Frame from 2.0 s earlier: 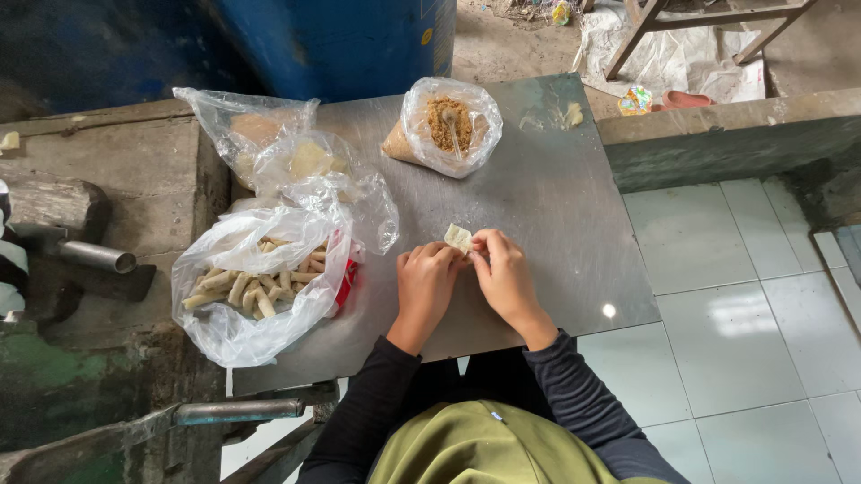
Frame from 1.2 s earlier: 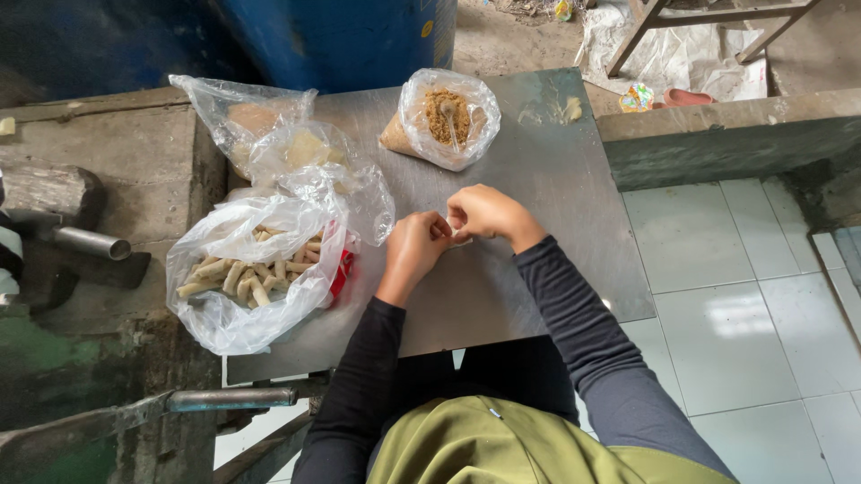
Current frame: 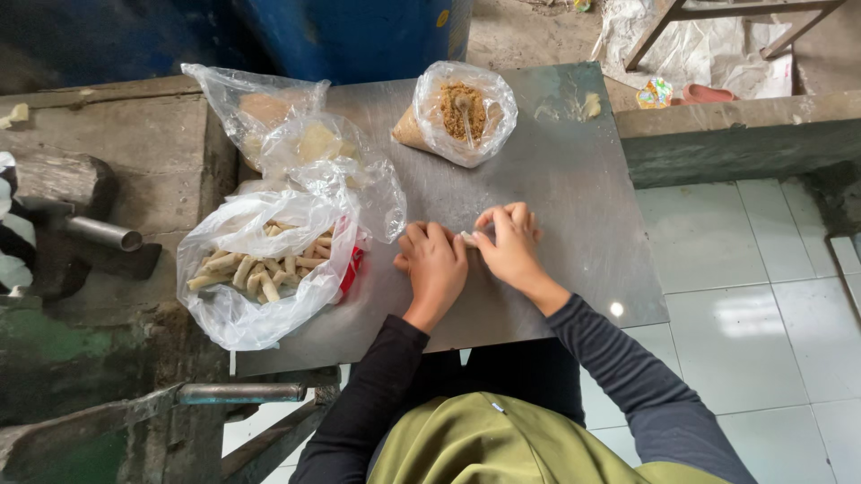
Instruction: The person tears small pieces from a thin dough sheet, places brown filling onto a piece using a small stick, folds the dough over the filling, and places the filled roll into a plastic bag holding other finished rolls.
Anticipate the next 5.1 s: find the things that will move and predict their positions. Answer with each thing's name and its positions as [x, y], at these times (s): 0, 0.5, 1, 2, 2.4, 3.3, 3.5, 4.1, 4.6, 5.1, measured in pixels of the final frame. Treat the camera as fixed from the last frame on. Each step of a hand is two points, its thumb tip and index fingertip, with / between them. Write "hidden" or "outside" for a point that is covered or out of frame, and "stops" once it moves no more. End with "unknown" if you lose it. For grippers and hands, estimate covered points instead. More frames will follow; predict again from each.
small filled dough roll: [468, 239] [460, 223] [284, 274] hidden hidden hidden hidden hidden hidden hidden
white plastic bag of rolls: [265, 266] [265, 266] [267, 265] [247, 253] stops
clear plastic bag of dough sheets: [335, 165] [335, 165] [335, 165] [329, 139] [390, 166] [393, 178] [391, 174] [427, 192] [427, 195] [439, 190]
left hand: [458, 240]/[448, 238] [457, 227]/[447, 216] [201, 295]/[185, 302] [391, 192]/[315, 147] [345, 188]/[311, 151] [424, 225]/[414, 205] [437, 244]/[428, 212] [387, 264]/[384, 247] [419, 240]/[388, 221] [412, 209]/[396, 186]
right hand: [476, 237]/[484, 226] [464, 241]/[464, 219] [293, 249]/[278, 215] [376, 158]/[374, 139] [450, 125]/[448, 91] [488, 279]/[449, 270] [391, 196]/[395, 178] [406, 182]/[398, 150] [396, 174]/[385, 153] [406, 184]/[400, 155]

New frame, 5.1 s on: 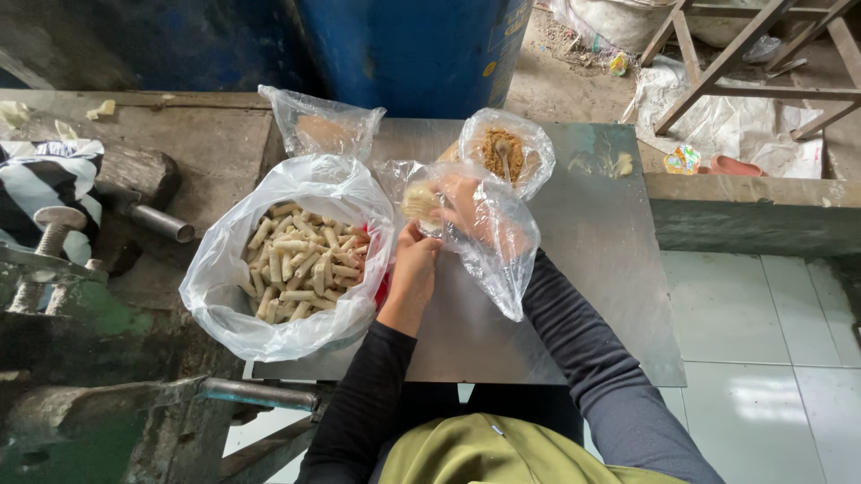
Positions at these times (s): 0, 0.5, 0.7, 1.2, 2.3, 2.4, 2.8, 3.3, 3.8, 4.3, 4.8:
clear plastic bag of dough sheets: [468, 225] [467, 224] [480, 226] [459, 204] [391, 121] stops
stack of thin dough sheets: [422, 206] [424, 204] [431, 192] [417, 184] [543, 224] [539, 225] [523, 225] [527, 224] [535, 233] [527, 251] [519, 238]
single thin dough sheet: hidden hidden hidden hidden hidden hidden hidden hidden hidden [551, 231] [577, 179]
left hand: [439, 239]/[426, 215] [432, 238]/[415, 220] [409, 221]/[425, 216] [383, 171]/[408, 152] [524, 221]/[539, 223] [520, 224]/[534, 225] [538, 241]/[530, 228] [488, 225]/[523, 222] [517, 229]/[541, 229] [528, 248]/[530, 245] [514, 240]/[516, 231]
right hand: [438, 215]/[436, 187] [441, 194]/[434, 176] [459, 186]/[441, 178] [437, 192]/[434, 166] [572, 220]/[580, 202] [561, 236]/[563, 222] [553, 233]/[555, 224] [553, 231]/[560, 215] [551, 235]/[545, 235] [554, 233]/[548, 232] [578, 194]/[571, 185]

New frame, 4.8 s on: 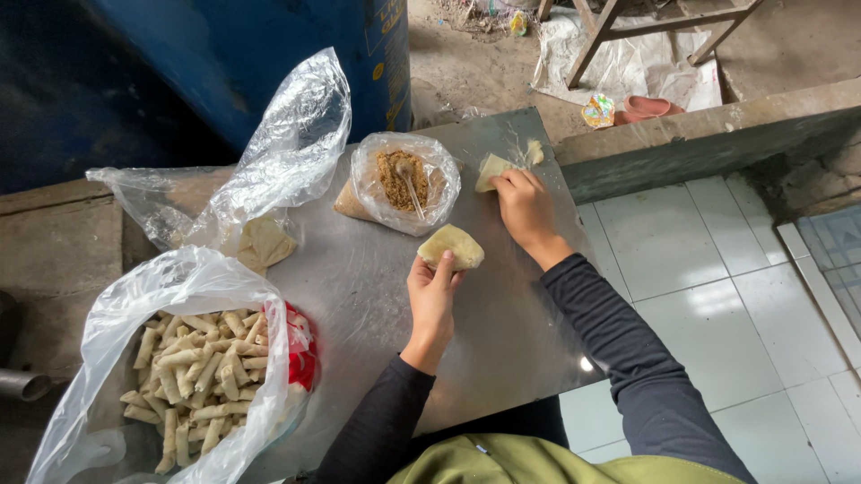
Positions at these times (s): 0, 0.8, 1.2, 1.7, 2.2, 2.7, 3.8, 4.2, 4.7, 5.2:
single thin dough sheet: hidden hidden hidden hidden hidden hidden hidden hidden [469, 248] [488, 182]
left hand: [447, 253]/[447, 241] [406, 252]/[450, 234] [469, 256]/[468, 237] [467, 261]/[467, 239] [456, 253]/[464, 250] [441, 250]/[456, 247] [419, 250]/[459, 242] [426, 249]/[465, 242] [464, 260]/[459, 254] [450, 250]/[454, 248]
right hand: [500, 187]/[490, 180] [477, 214]/[481, 195] [475, 252]/[469, 246] [477, 250]/[471, 245] [469, 256]/[467, 250] [498, 193]/[490, 189] [491, 209]/[486, 184] [473, 262]/[476, 250] [469, 269]/[470, 254] [512, 190]/[499, 185]

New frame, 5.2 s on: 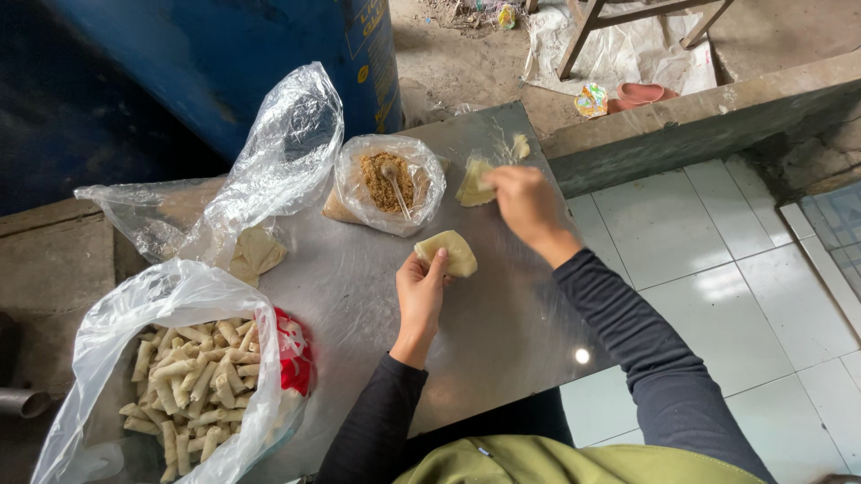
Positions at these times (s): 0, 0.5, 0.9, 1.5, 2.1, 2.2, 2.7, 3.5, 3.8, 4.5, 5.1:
single thin dough sheet: hidden hidden hidden hidden [472, 233] [477, 229] [485, 188] [486, 191] [486, 191] hidden hidden
single thin dough sheet: hidden hidden hidden hidden hidden hidden hidden hidden [509, 182] [489, 197] [488, 193]
left hand: [442, 248]/[447, 246] [445, 250]/[450, 247] [408, 246]/[455, 238] [458, 254]/[462, 241] [445, 251]/[453, 241] [448, 253]/[456, 242] [438, 248]/[447, 241] [452, 255]/[460, 243] [442, 247]/[453, 243] [438, 248]/[450, 243] [450, 264]/[459, 241]
right hand: [502, 185]/[489, 180] [487, 206]/[479, 193] [464, 254]/[468, 228] [470, 247]/[463, 248] [489, 219]/[481, 222] [487, 224]/[480, 219] [497, 211]/[489, 202] [463, 250]/[460, 245] [521, 174]/[516, 171] [506, 217]/[493, 212] [484, 228]/[484, 210]

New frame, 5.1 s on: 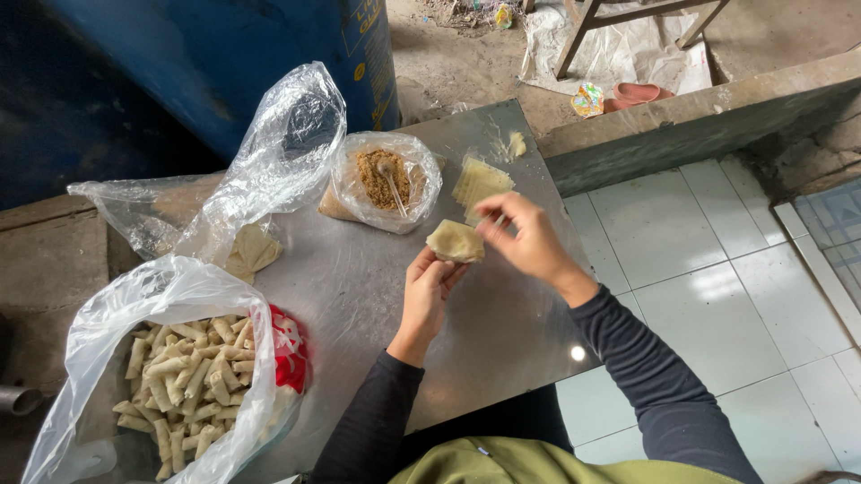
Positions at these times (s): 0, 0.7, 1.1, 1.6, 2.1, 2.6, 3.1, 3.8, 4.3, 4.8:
stack of thin dough sheets: [455, 242] [456, 253] [438, 244] [441, 245] [457, 244] [456, 243] [455, 246] [452, 252] [433, 241] [439, 241]
single thin dough sheet: hidden [470, 231] [491, 193] [490, 205] [491, 201] [491, 201] [491, 201] [491, 201] hidden hidden
single thin dough sheet: hidden hidden hidden hidden hidden hidden hidden [480, 232] [489, 213] [489, 215]
left hand: [446, 262]/[455, 239] [451, 250]/[461, 240] [430, 244]/[438, 236] [433, 245]/[442, 237] [459, 262]/[465, 237] [467, 260]/[468, 240] [458, 255]/[464, 240] [452, 250]/[457, 247] [429, 245]/[434, 237] [435, 246]/[443, 237]
right hand: [480, 226]/[480, 208] [480, 232]/[475, 230] [514, 199]/[498, 192] [494, 237]/[483, 224] [471, 253]/[466, 246] [475, 257]/[472, 253] [474, 258]/[471, 256] [494, 227]/[487, 226] [498, 235]/[488, 225] [482, 240]/[483, 221]

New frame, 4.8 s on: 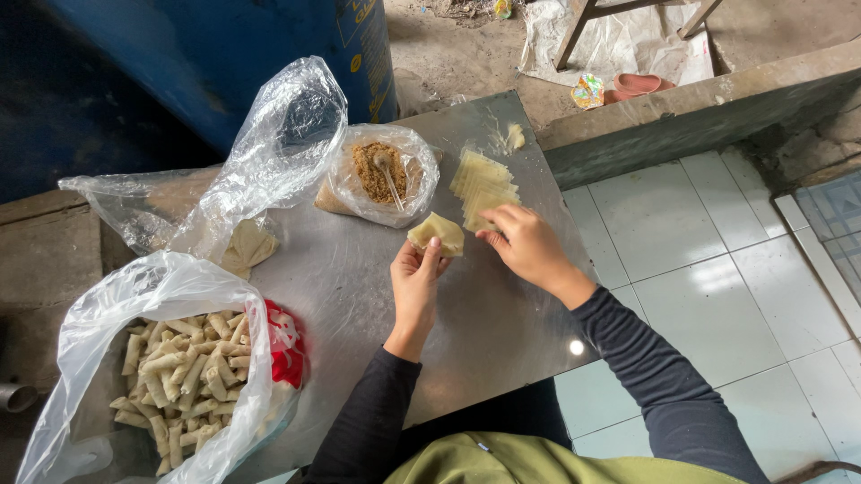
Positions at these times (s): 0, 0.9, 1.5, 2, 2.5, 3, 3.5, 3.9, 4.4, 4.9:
stack of thin dough sheets: [437, 235] [432, 237] [441, 235] [452, 235] [452, 254] [429, 233] [434, 234] [461, 237] [461, 248] [437, 241]
single thin dough sheet: hidden hidden hidden hidden [471, 246] [487, 218] stops
single thin dough sheet: hidden hidden hidden hidden hidden hidden hidden hidden [474, 245] [513, 191]
left hand: [434, 240]/[441, 231] [431, 239]/[435, 231] [433, 240]/[444, 229] [458, 260]/[464, 231] [459, 248]/[455, 249] [423, 240]/[429, 226] [430, 243]/[434, 228] [461, 269]/[470, 229] [462, 249]/[467, 238] [433, 240]/[431, 234]
right hand: [480, 234]/[481, 215] [504, 222]/[491, 217] [507, 231]/[489, 228] [471, 249]/[466, 243] [470, 244]/[464, 245] [503, 237]/[490, 228] [500, 246]/[490, 235] [474, 252]/[473, 239] [481, 244]/[475, 245] [517, 208]/[511, 199]

